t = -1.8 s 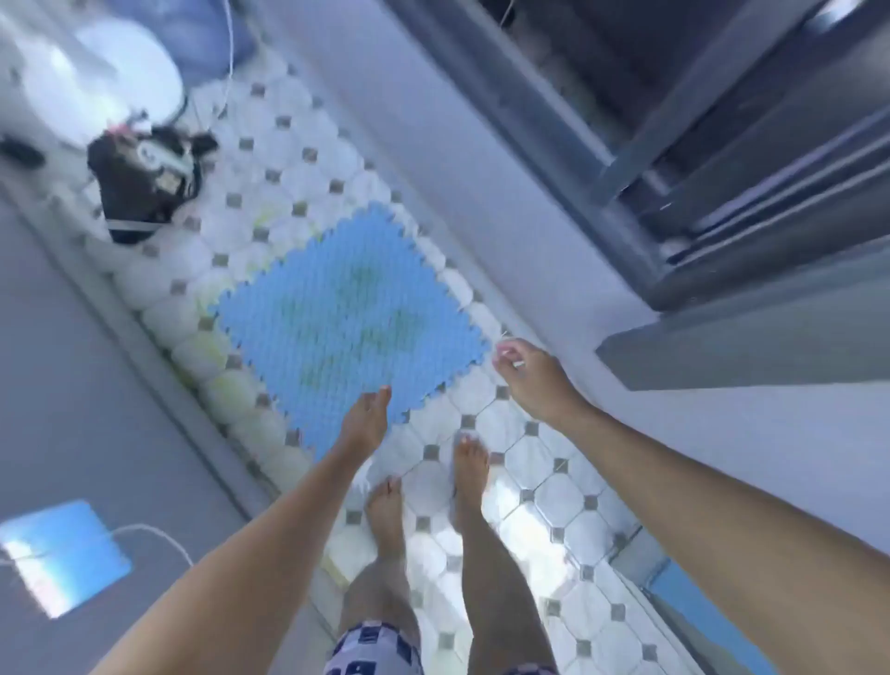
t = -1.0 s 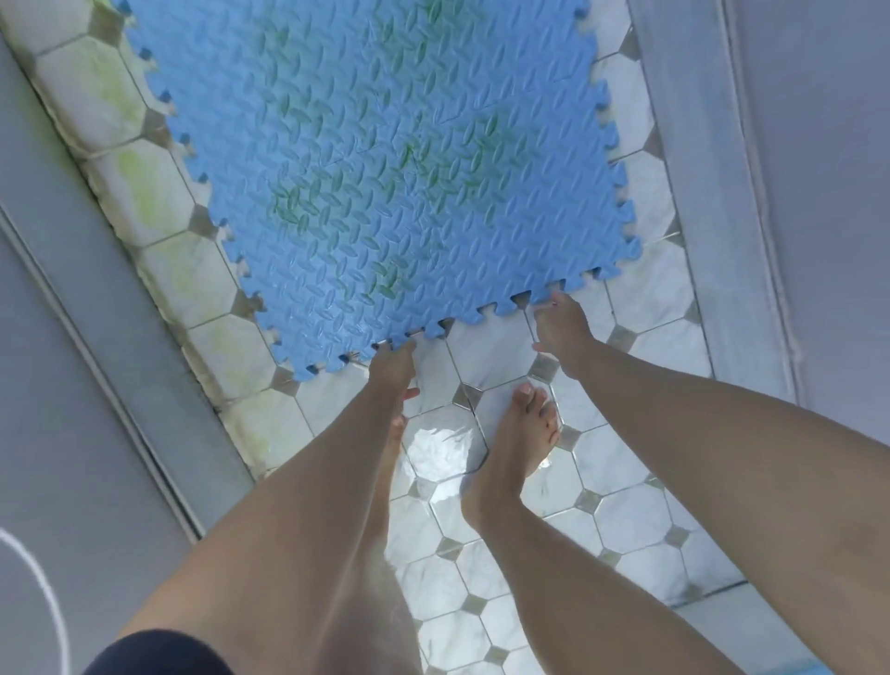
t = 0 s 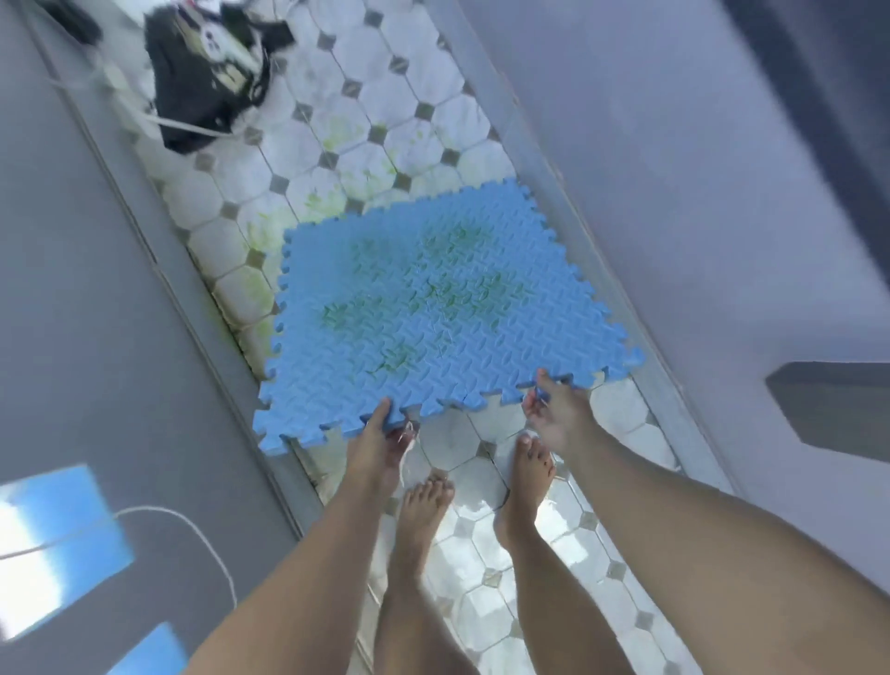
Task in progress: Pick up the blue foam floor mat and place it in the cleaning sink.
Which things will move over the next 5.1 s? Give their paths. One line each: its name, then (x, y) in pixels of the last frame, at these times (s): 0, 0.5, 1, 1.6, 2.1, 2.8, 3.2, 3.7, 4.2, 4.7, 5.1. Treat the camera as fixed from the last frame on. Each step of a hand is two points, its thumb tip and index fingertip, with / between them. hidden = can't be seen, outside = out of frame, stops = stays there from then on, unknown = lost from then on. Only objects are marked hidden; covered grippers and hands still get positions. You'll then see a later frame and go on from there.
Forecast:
blue foam floor mat: (424, 299) (545, 458) outside outside outside outside outside stops
left hand: (392, 402)/(395, 407) (503, 495)/(481, 487) outside outside outside outside outside unknown
right hand: (534, 373)/(542, 378) (674, 671)/outside outside outside outside outside outside unknown

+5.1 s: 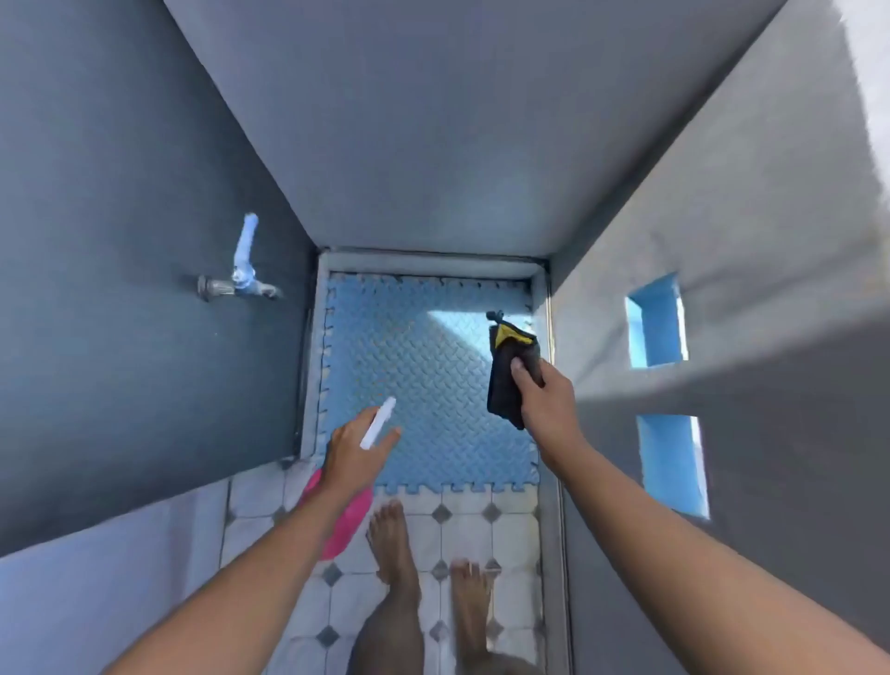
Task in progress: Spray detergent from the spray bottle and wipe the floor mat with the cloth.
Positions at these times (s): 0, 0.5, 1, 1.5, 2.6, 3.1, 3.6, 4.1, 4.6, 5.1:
pink spray bottle: (343, 512) (346, 492) (333, 476) (326, 502) hidden (324, 511) (315, 521) (320, 517) (332, 518) (350, 455)
dark gray cloth: (512, 372) (449, 396) (428, 339) (437, 366) (430, 375) (422, 378) (340, 399) (380, 375) (411, 394) (490, 367)
left hand: (400, 431)/(389, 418) (370, 447)/(359, 458) (373, 421)/(354, 431) (366, 444)/(348, 453) unknown
right hand: (516, 364)/(509, 373) (449, 390)/(447, 397) (426, 336)/(426, 339) (434, 361)/(434, 365) (428, 371)/(430, 374) (422, 375)/(421, 379) (349, 410)/(342, 398) (386, 387)/(379, 375) (421, 405)/(409, 392) (495, 375)/(490, 371)

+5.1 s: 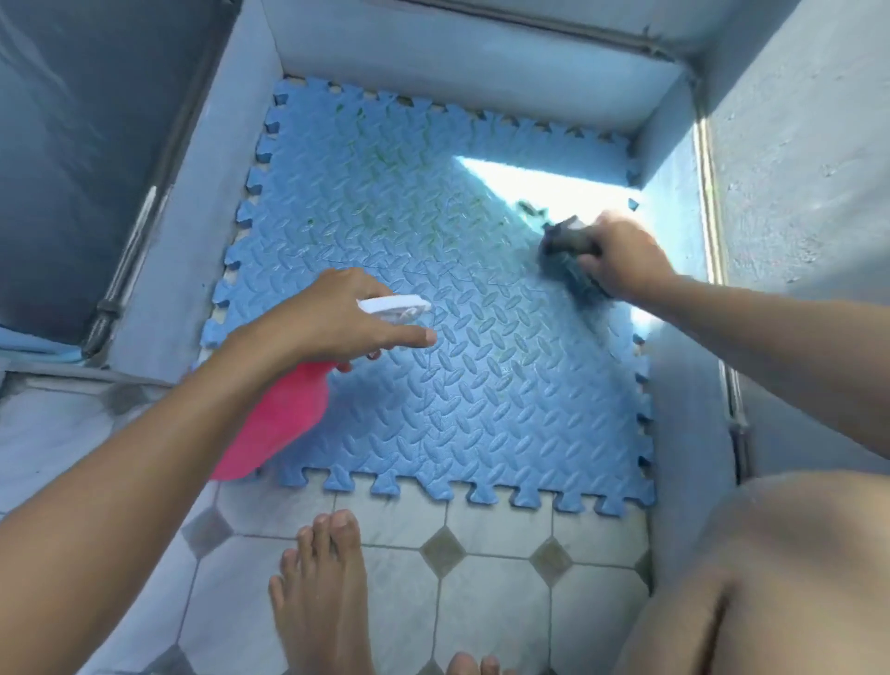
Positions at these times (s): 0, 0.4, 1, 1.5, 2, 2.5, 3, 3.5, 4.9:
pink spray bottle: (278, 411) (295, 358) (294, 385) (303, 408) (310, 410) (313, 405) (325, 356) (339, 295) (326, 232)
dark gray cloth: (570, 246) (630, 244) (607, 260) (598, 262) (460, 428) (481, 426) (596, 238) (606, 243) (604, 248)
left hand: (435, 336)/(396, 335) (467, 327)/(417, 328) (461, 352)/(401, 348) (458, 363)/(396, 343) (439, 310)/(383, 314) (427, 290)/(380, 293) (445, 247)/(394, 261) (487, 259)/(435, 247) (478, 226)/(434, 222)
right hand: (582, 261)/(571, 255) (641, 245)/(639, 255) (620, 263)/(619, 272) (606, 275)/(611, 272) (494, 443)/(453, 417) (504, 457)/(485, 429) (611, 247)/(611, 232) (608, 248)/(614, 238) (596, 247)/(612, 229)

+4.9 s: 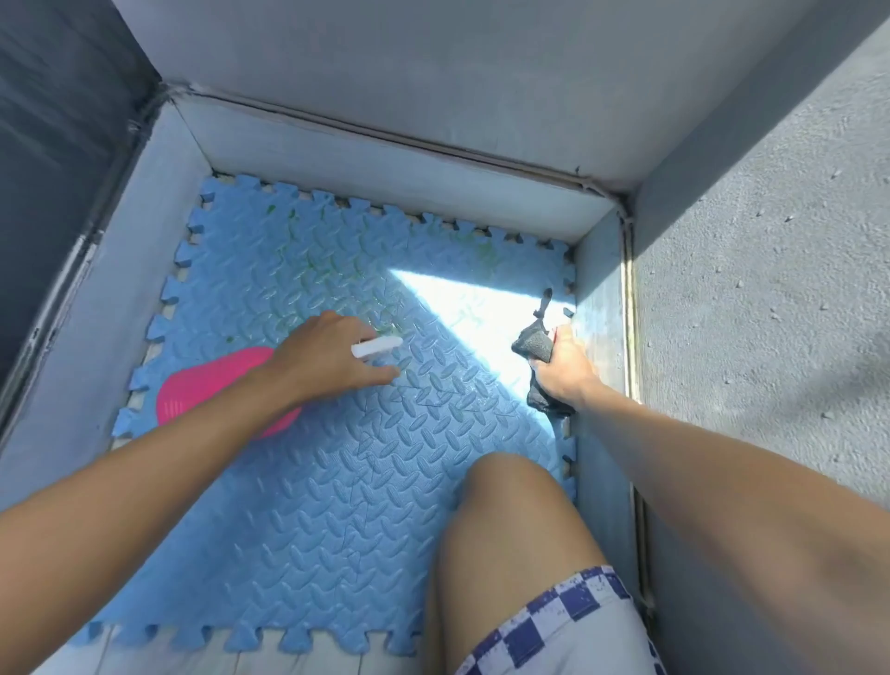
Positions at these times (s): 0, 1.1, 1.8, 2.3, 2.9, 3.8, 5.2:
pink spray bottle: (229, 390) (255, 389) (185, 460) (154, 492) (117, 536) (93, 536) (175, 413)
dark gray cloth: (540, 362) (416, 236) (417, 228) (332, 262) (331, 237) (206, 407) (255, 253)
left hand: (400, 370)/(354, 365) (356, 274)/(319, 289) (287, 322)/(229, 349) (233, 333)/(189, 352) (223, 371)/(148, 406) (163, 361)/(110, 399) (262, 272)/(209, 303)
right hand: (532, 360)/(548, 343) (426, 247)/(414, 231) (418, 238)/(415, 227) (347, 273)/(323, 266) (342, 255)/(323, 240) (238, 406)/(203, 396) (261, 280)/(256, 261)

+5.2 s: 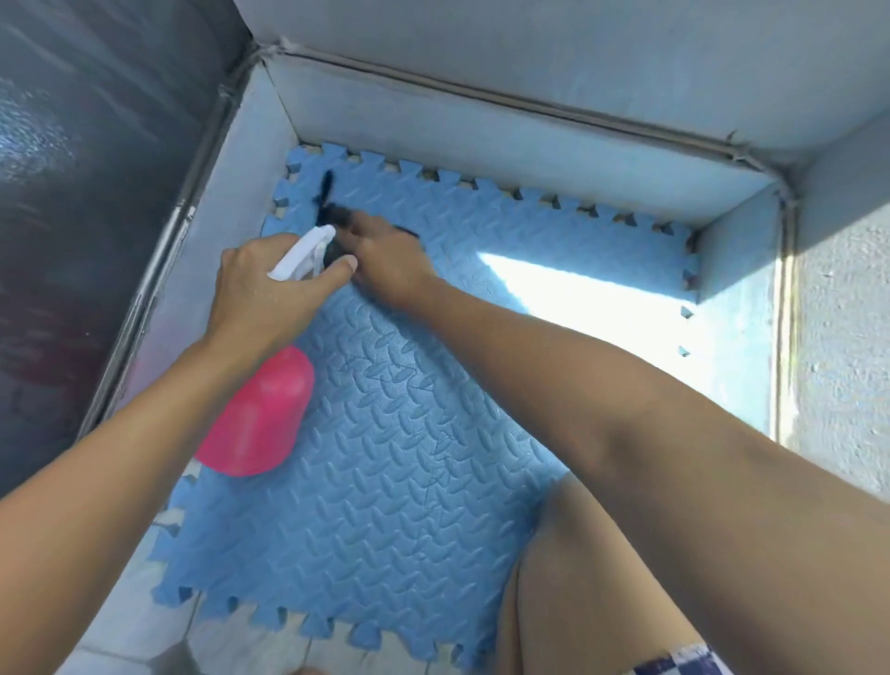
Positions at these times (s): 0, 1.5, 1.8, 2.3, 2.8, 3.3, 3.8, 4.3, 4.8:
pink spray bottle: (260, 404) (281, 448) (230, 510) (169, 606) (150, 641) (151, 646) outside (54, 543) outside
dark gray cloth: (341, 230) (641, 233) (506, 215) (318, 199) (286, 418) (312, 323) (274, 294) (189, 506) (142, 470)
left hand: (351, 254)/(297, 287) (396, 318)/(344, 337) (319, 353)/(272, 377) (239, 427)/(225, 438) (190, 466)/(150, 515) (181, 479)/(148, 522) outside (320, 636)/(326, 635) outside
right hand: (345, 260)/(341, 238) (640, 257)/(647, 231) (513, 237)/(507, 207) (339, 228)/(333, 210) (304, 424)/(299, 424) (337, 354)/(320, 324) (295, 315)/(279, 289) (221, 536)/(189, 501) (149, 480)/(152, 481)

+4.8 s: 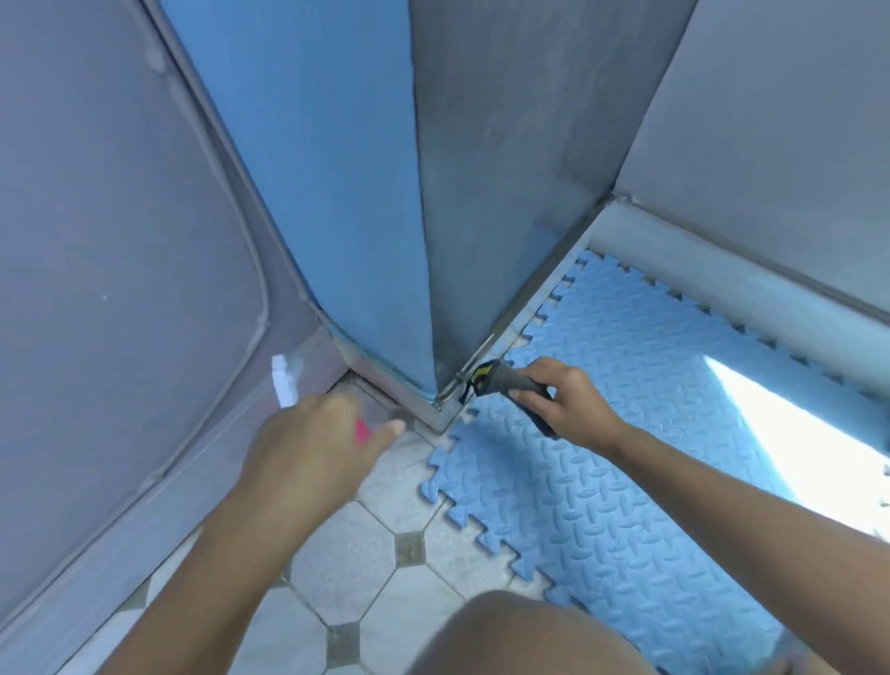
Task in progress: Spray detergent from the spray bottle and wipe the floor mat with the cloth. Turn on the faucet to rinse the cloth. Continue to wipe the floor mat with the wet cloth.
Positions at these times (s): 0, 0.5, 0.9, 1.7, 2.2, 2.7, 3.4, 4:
dark gray cloth: (515, 387) (795, 140) outside outside outside (860, 178) (607, 399) (745, 418)
left hand: (411, 420)/(370, 420) outside outside outside outside outside (529, 375)/(530, 361) (529, 390)/(525, 370)
right hand: (516, 394)/(516, 396) (805, 122)/(793, 142) outside outside outside (881, 148)/(884, 188) (606, 427)/(603, 409) (759, 436)/(755, 422)

